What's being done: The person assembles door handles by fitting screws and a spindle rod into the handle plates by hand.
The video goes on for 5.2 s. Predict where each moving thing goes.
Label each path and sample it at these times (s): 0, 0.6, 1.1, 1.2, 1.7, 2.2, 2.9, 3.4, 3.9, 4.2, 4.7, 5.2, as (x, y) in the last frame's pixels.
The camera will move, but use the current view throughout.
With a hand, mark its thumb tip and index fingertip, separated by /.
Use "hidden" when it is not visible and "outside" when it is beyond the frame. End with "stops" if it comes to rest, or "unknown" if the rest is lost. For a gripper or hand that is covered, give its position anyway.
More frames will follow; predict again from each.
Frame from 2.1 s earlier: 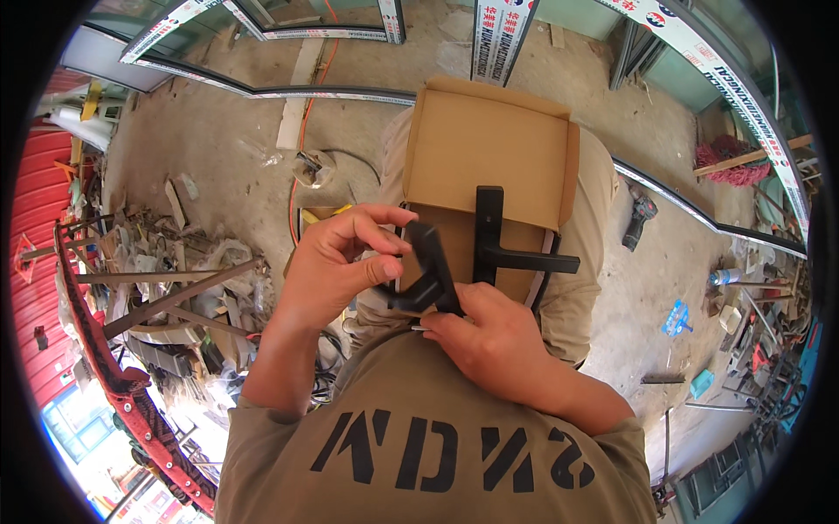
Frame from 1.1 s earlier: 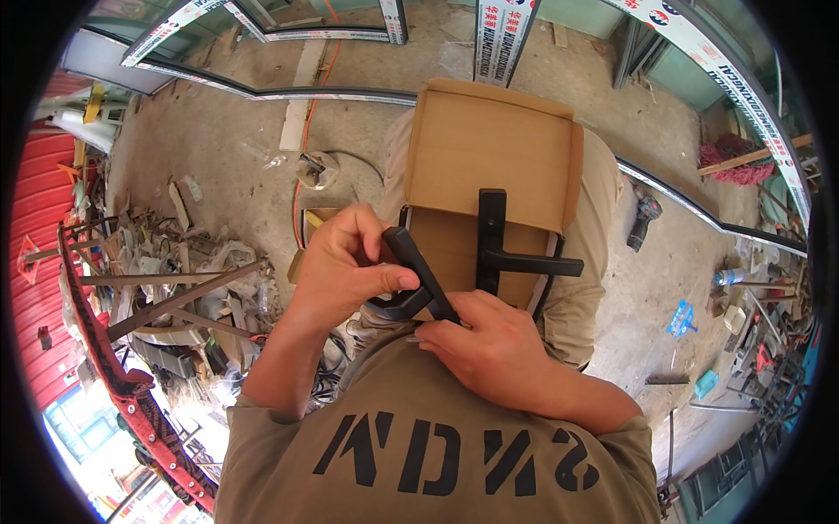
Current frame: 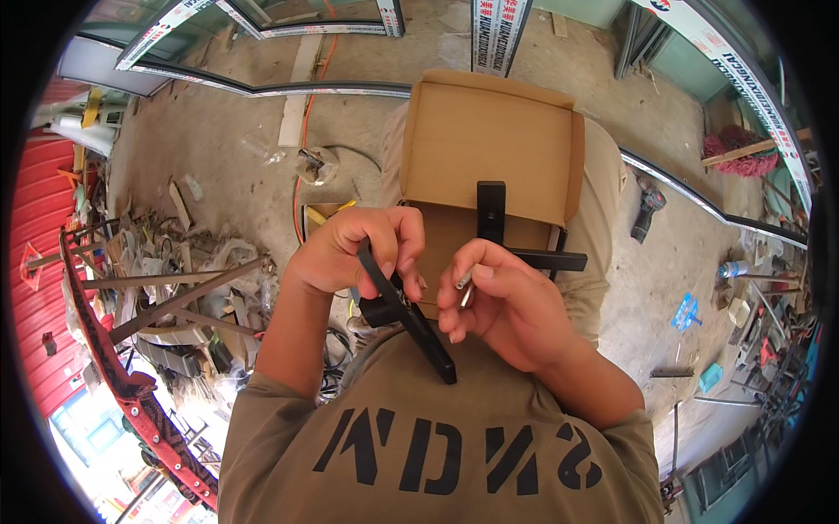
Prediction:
black lever door handle with plate: (404, 312) (393, 321) (393, 325) (397, 325) (401, 328) (402, 329) (406, 328) stops
silver threaded post: (464, 279) (414, 278) (416, 279) (414, 285) (416, 290) (417, 295) (425, 296) (418, 302) (416, 307) (419, 299) (415, 303) (422, 301)
left hand: (367, 303)/(378, 276) (357, 300)/(395, 257) (354, 301)/(412, 259) (362, 302)/(419, 260) (371, 311)/(422, 272) (370, 315)/(420, 278) (371, 317)/(424, 282) (363, 325)/(408, 287) (373, 326)/(406, 291) (362, 323)/(407, 288) (368, 326)/(415, 291) (372, 325)/(421, 293)
right hand: (480, 269)/(456, 273) (430, 289)/(424, 268) (432, 287)/(427, 269) (431, 291)/(433, 278) (431, 299)/(438, 288) (425, 309)/(425, 284) (425, 312)/(422, 276) (421, 315)/(428, 295) (422, 317)/(424, 294) (421, 319)/(420, 291) (426, 310)/(420, 290) (425, 315)/(441, 300)

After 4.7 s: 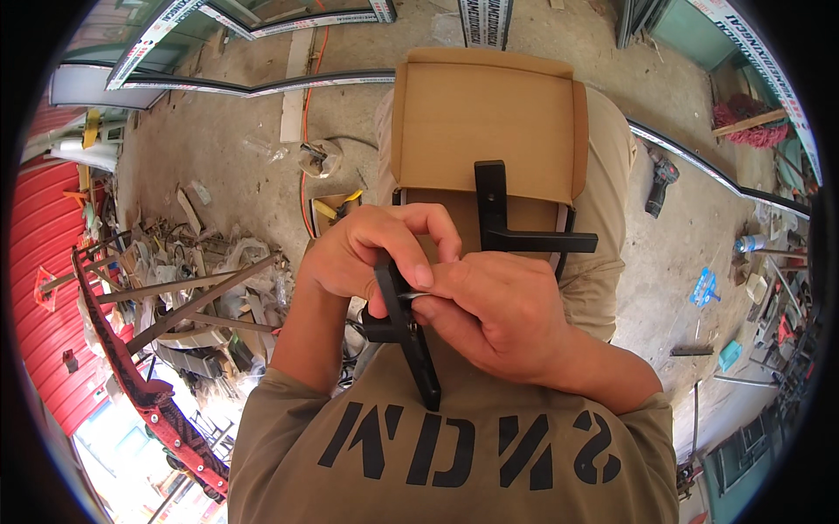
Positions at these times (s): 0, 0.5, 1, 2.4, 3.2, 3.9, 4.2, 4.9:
black lever door handle with plate: (405, 327) (410, 326) (415, 322) (421, 262) (431, 257) (431, 254) (418, 241) (418, 241)
black lever door handle with thumb-turn: (497, 236) (497, 236) (497, 236) (497, 236) (497, 236) (529, 239) (570, 228) (553, 240)
silver threaded post: (416, 295) (423, 292) (425, 291) (425, 215) (435, 209) stops
silver threaded post: hidden hidden hidden (555, 280) (540, 291) hidden hidden hidden
left hand: (367, 321)/(413, 283) (370, 321)/(419, 285) (374, 320)/(427, 281) (413, 245)/(424, 187) (436, 279)/(419, 171) (414, 260)/(416, 183) (454, 279)/(474, 263) (487, 297)/(486, 291)
right hand: (428, 301)/(420, 281) (427, 306)/(442, 291) (432, 302)/(453, 298) (538, 312)/(525, 267) (547, 315)/(516, 257) (586, 251)/(587, 221) (611, 243)/(620, 224) (601, 258)/(606, 235)

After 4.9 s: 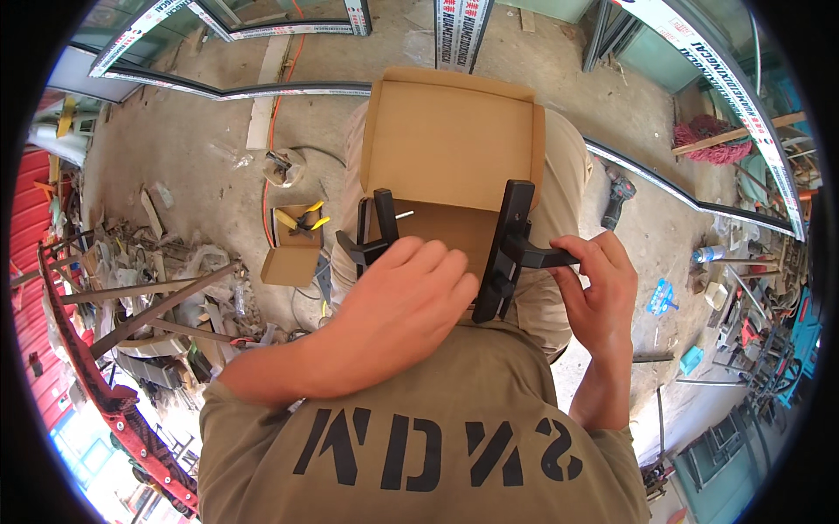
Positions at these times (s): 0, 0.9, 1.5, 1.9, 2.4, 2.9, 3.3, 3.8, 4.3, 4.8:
black lever door handle with plate: (383, 237) (383, 237) (383, 237) (383, 237) (373, 253) (358, 260) (380, 242) (315, 259) (341, 270) (349, 255)
black lever door handle with thumb-turn: (509, 250) (476, 246) stops
silver threaded post: (404, 215) (404, 215) (404, 215) (404, 215) (400, 214) (389, 209) (380, 203) (365, 192) (366, 209) (370, 208)
left hand: (446, 304)/(445, 298) (406, 287)/(395, 276) (366, 316)/(367, 304) (384, 317)/(380, 310) (398, 314)/(392, 304) (406, 326)/(394, 308) (412, 309)/(408, 267) (352, 323)/(385, 268) (362, 327)/(403, 278) (348, 316)/(394, 271)
right hand: (555, 267)/(560, 245) (478, 300)/(459, 234) (446, 310)/(438, 296) (418, 314)/(424, 291) (411, 315)/(420, 304) (412, 316)/(421, 311) (417, 309)/(413, 294) (450, 205)/(431, 201) (387, 211)/(402, 206) (389, 218)/(409, 218)

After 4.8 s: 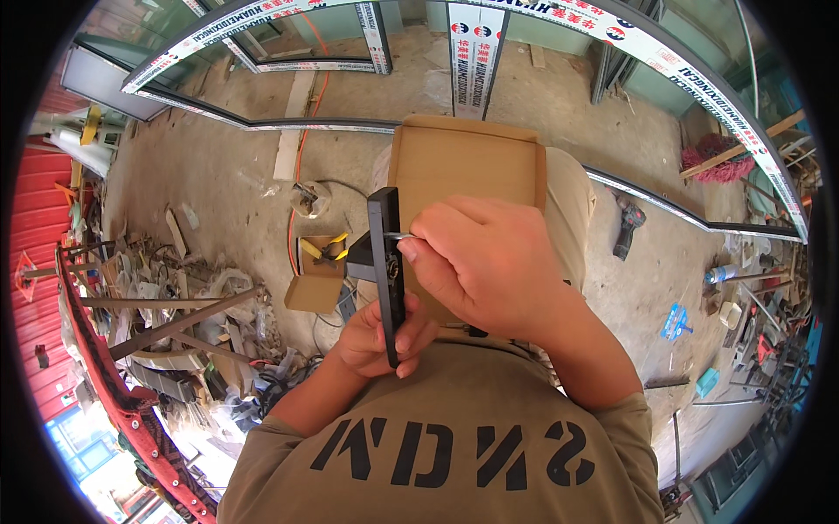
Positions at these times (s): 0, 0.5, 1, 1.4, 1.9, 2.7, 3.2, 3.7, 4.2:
black lever door handle with plate: (385, 270) (325, 224) (310, 230) (321, 220) (328, 218) (338, 218) (342, 218) (344, 216) (349, 215)
silver threaded post: (400, 236) (316, 171) (300, 179) (316, 161) (325, 159) (345, 159) (351, 162) (352, 159) (362, 159)
silver threaded post: hidden hidden hidden (403, 276) (399, 276) (395, 283) (399, 285) (397, 284) (387, 286)
left hand: (374, 332)/(416, 293) (345, 296)/(356, 234) (333, 303)/(343, 235) (336, 289)/(355, 223) (337, 286)/(361, 223) (349, 292)/(373, 227) (355, 295)/(379, 230) (360, 290)/(374, 224) (364, 289)/(378, 226)
right hand: (414, 245)/(431, 246) (448, 244)/(418, 216) (413, 279)/(404, 268) (408, 286)/(404, 268) (403, 285)/(404, 268) (396, 292)/(399, 279) (394, 299)/(398, 281) (398, 300)/(403, 282) (402, 293)/(404, 278)

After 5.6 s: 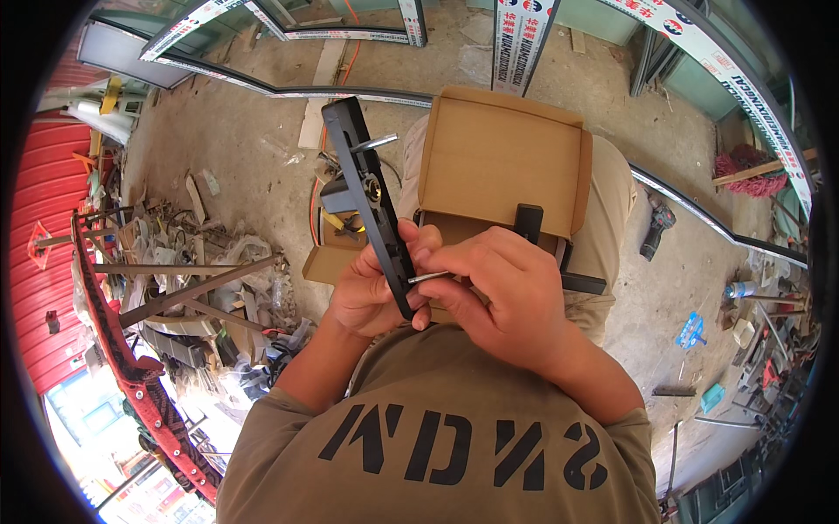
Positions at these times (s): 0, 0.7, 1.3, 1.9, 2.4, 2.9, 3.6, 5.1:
black lever door handle with plate: (370, 203) (373, 211) (376, 204) (378, 204) (381, 207) (370, 204) (368, 205) (365, 224)
silver threaded post: (376, 143) (385, 152) (385, 144) (386, 143) (392, 149) (365, 146) (362, 146) (370, 179)
silver threaded post: (427, 276) (432, 276) (423, 276) (433, 274) (434, 280) (418, 277) (418, 276) (414, 287)
left hand: (393, 287)/(402, 216) (393, 288)/(411, 228) (396, 287)/(408, 218) (392, 283)/(414, 221) (393, 288)/(417, 228) (387, 288)/(404, 219) (379, 290)/(401, 223) (389, 297)/(412, 240)
right hand: (427, 290)/(435, 269) (436, 286)/(450, 270) (441, 282)/(449, 275) (433, 297)/(449, 264) (431, 297)/(442, 269) (417, 292)/(432, 274) (420, 294)/(433, 269) (429, 297)/(438, 285)

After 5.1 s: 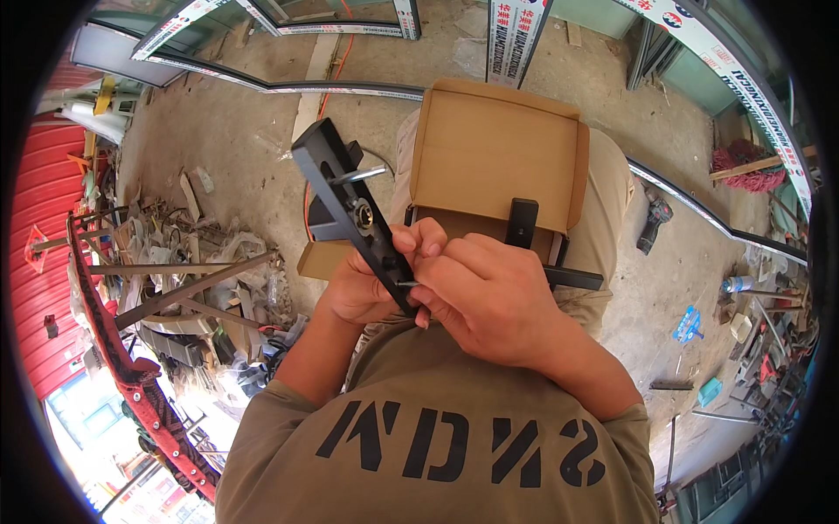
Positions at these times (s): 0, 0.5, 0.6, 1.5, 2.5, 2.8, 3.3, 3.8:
black lever door handle with plate: (357, 220) (394, 176) (394, 171) (451, 208) (441, 179) (427, 167) (363, 124) (365, 137)
silver threaded post: (362, 174) (408, 114) (408, 111) (481, 160) (476, 147) (464, 119) (370, 42) (378, 77)
silver threaded post: (408, 284) (431, 245) (432, 241) (458, 287) (447, 265) (450, 256) (423, 209) (416, 218)
left hand: (383, 294)/(405, 236) (395, 255)/(422, 188) (394, 252)/(420, 186) (423, 265)/(473, 213) (429, 219)/(457, 171) (409, 204)/(451, 146) (347, 173)/(383, 89) (363, 181)/(376, 108)
right hand: (423, 294)/(432, 282) (465, 232)/(459, 227) (460, 240)/(455, 231) (477, 170)/(488, 162) (490, 168)/(493, 128) (512, 172)/(516, 132) (244, 501)/(201, 482) outside

